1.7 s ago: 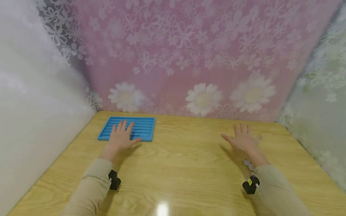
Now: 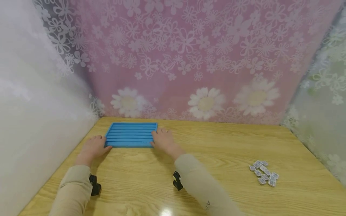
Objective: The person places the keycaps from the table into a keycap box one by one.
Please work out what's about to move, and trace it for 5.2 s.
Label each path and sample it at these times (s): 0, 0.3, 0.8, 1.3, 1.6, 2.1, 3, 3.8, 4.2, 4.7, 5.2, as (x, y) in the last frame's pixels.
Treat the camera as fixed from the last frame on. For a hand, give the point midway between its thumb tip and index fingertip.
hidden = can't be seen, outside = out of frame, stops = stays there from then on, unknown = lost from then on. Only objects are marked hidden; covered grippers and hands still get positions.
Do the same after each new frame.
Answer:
blue slotted keycap tray: (132, 135) (132, 135) (132, 135) (136, 135) (141, 135) (149, 135) (165, 138) (179, 144) (185, 146) (192, 150) (198, 155)
left hand: (113, 143) (112, 143) (112, 144) (116, 145) (120, 146) (128, 145) (144, 147) (156, 153) (162, 155) (168, 160) (173, 165)
right hand: (155, 137) (154, 142) (156, 144) (159, 144) (164, 145) (172, 146) (190, 151) (208, 158) (215, 161) (225, 166) (233, 172)

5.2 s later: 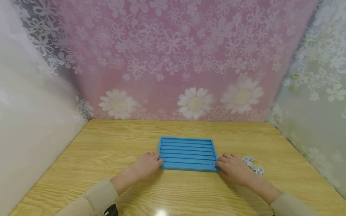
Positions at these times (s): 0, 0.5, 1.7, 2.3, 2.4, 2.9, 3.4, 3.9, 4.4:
blue slotted keycap tray: (188, 154) (191, 158) (195, 162) stops
left hand: (162, 165) (168, 172) (170, 180) (171, 173) (171, 171) (166, 162) stops
right hand: (220, 169) (227, 173) (234, 166) (246, 155) (246, 155) (248, 153) (252, 152) (253, 155) (250, 157)

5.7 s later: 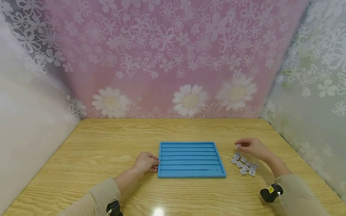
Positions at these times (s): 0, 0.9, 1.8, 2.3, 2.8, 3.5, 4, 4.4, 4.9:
small white keycap: (238, 146) (219, 146) (206, 147) (200, 148) (190, 150) (182, 151) (179, 151) (175, 151) (173, 148)
right hand: (238, 145) (220, 146) (206, 146) (200, 148) (191, 150) (183, 152) (179, 152) (176, 152) (175, 148)

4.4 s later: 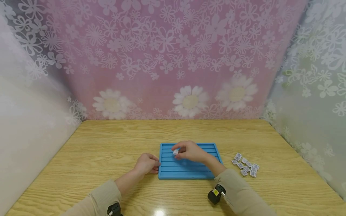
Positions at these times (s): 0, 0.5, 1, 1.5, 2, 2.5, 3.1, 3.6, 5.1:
small white keycap: (176, 152) (173, 149) (168, 144) (168, 143) (166, 143) (165, 145) stops
right hand: (177, 153) (175, 150) (171, 145) (171, 143) (169, 143) (168, 146) (168, 146) (168, 146) (176, 144)

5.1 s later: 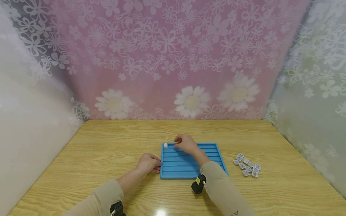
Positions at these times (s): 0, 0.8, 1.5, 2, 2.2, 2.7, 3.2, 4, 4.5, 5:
small white keycap: (241, 156) (241, 156) (241, 156) (241, 156) (241, 156) (240, 155) (240, 156) (240, 149) (233, 146) (223, 144)
right hand: (178, 144) (209, 139) (235, 144) (242, 151) (242, 152) (242, 155) (241, 156) (240, 149) (233, 146) (224, 145)

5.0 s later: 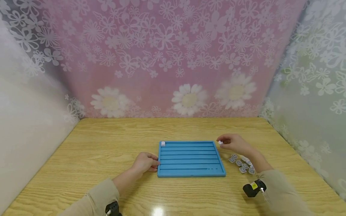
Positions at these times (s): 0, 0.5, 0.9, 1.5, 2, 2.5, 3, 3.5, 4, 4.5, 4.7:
small white keycap: (221, 142) (209, 141) (203, 140) (193, 140) (181, 138) (174, 140) (170, 140) (169, 143) stops
right hand: (221, 143) (210, 141) (204, 140) (194, 140) (183, 138) (176, 140) (173, 140) (173, 143) stops

